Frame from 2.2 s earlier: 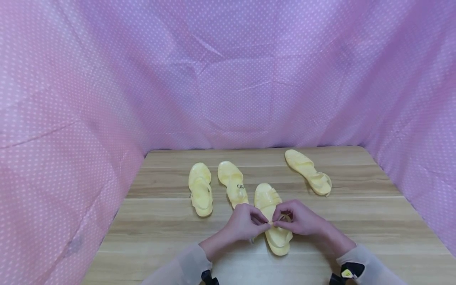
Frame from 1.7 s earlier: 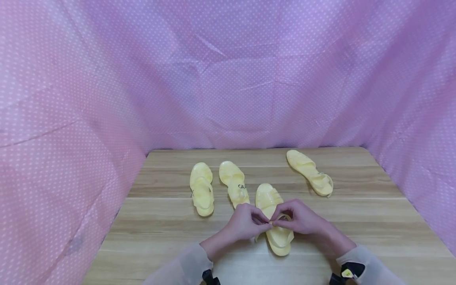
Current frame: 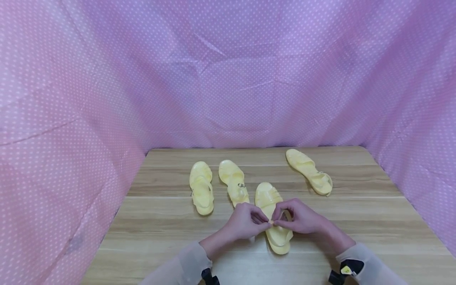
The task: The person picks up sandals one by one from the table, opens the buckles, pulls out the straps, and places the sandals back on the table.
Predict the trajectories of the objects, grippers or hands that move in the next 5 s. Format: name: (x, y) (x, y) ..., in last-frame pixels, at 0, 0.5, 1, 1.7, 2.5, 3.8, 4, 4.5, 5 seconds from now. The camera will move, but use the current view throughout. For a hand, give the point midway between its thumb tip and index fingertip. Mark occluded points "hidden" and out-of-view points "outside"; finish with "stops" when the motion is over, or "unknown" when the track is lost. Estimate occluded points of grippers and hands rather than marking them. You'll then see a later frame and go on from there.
right hand: (274, 226) (274, 226) (274, 223) (275, 223) (274, 223) (270, 217) (270, 218) stops

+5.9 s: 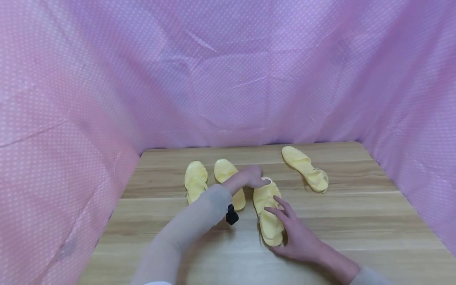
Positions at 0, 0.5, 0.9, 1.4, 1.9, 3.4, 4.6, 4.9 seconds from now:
pale yellow sandal: (269, 211) (261, 180) (259, 179) (258, 180) (251, 181) stops
pale yellow sandal: (305, 168) (305, 168) (305, 168) (305, 168) (301, 164) (296, 205) (291, 203) (291, 204)
left hand: (265, 180) (261, 156) (260, 157) (267, 155) (299, 163) (293, 203) (305, 212) (306, 213)
right hand: (266, 232) (256, 200) (253, 197) (270, 183) (306, 175) (300, 215) (309, 213) (310, 213)

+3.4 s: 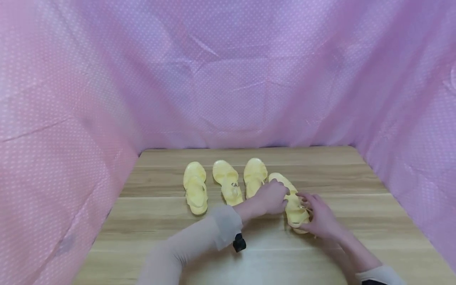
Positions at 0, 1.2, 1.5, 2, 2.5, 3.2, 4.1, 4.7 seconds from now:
left hand: (288, 201) (299, 210) (300, 211) (299, 211) (299, 209) (299, 208) (298, 208) (297, 205)
right hand: (295, 213) (303, 211) (304, 212) (304, 212) (301, 209) stops

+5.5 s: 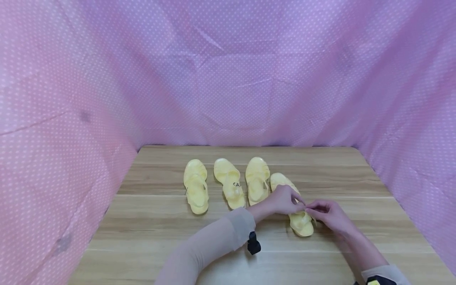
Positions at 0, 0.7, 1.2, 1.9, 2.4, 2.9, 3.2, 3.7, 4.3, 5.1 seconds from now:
left hand: (305, 208) (306, 209) (304, 207) (306, 207) (304, 208) (303, 206) (303, 206) (302, 200) (299, 209) (295, 211)
right hand: (306, 211) (306, 211) (306, 211) (306, 212) (305, 212) (305, 212) (305, 212) (305, 212) (322, 195) (298, 212)

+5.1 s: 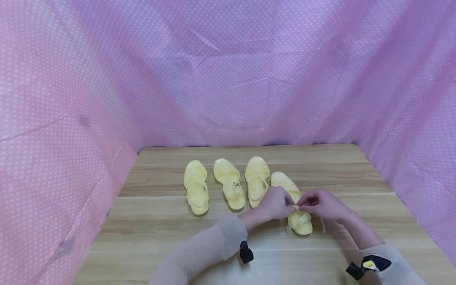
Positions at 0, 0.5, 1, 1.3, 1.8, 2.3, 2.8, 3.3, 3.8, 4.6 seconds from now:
left hand: (295, 210) (292, 207) (291, 206) (291, 207) (291, 210) (292, 209) (287, 210) (291, 209) (291, 205) (289, 200)

